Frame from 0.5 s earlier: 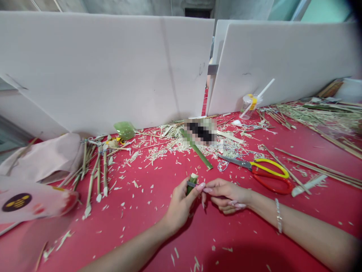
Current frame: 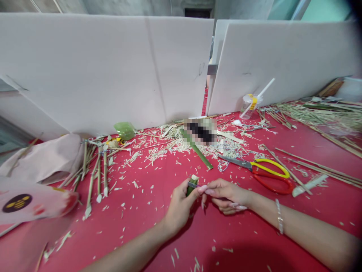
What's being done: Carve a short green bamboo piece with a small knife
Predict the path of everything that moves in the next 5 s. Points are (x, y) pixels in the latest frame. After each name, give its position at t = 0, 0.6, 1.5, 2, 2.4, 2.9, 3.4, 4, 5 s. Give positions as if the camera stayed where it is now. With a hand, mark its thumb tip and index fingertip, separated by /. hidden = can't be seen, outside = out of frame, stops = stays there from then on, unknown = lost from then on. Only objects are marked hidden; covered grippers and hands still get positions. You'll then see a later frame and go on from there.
right hand: (207, 193)/(202, 201) (207, 192)/(192, 192) (204, 191)/(202, 204) (205, 191)/(205, 204) (206, 191)/(200, 200) (205, 189)/(198, 198) (206, 190)/(204, 203) (206, 190)/(204, 204) (204, 190)/(193, 198)

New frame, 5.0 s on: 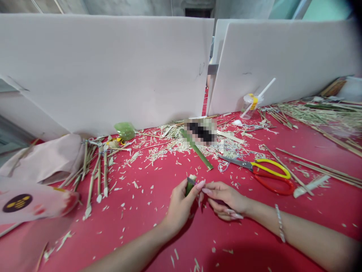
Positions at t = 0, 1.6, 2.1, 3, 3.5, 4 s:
small dark-handled knife: (212, 195) (216, 202) (217, 201) (211, 195) (213, 194) (217, 202)
left hand: (203, 182)/(199, 198) (203, 186)/(194, 197) (203, 187)/(195, 196) (202, 184)/(196, 192) (201, 183)/(196, 190) (203, 186)/(198, 193)

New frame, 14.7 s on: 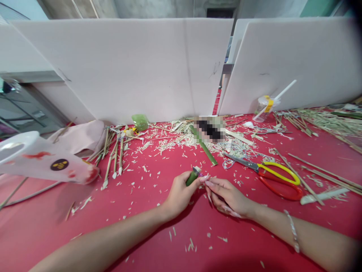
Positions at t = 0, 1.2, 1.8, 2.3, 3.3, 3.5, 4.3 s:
right hand: (207, 181)/(209, 196) (209, 180)/(216, 188) (208, 179)/(210, 190) (207, 185)/(206, 190) (206, 186)/(204, 200) (208, 185)/(204, 198) (208, 183)/(207, 198)

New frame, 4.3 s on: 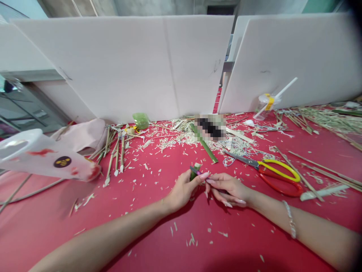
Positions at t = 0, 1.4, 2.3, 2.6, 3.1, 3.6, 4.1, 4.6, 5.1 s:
left hand: (207, 172)/(199, 183) (207, 172)/(198, 183) (205, 174)/(198, 186) (205, 173)/(199, 186) (206, 171)/(198, 186) (189, 158)/(192, 180) (184, 155)/(193, 180) stops
right hand: (208, 179)/(207, 194) (208, 180)/(213, 195) (208, 182)/(215, 197) (207, 182)/(213, 197) (207, 179)/(211, 195) stops

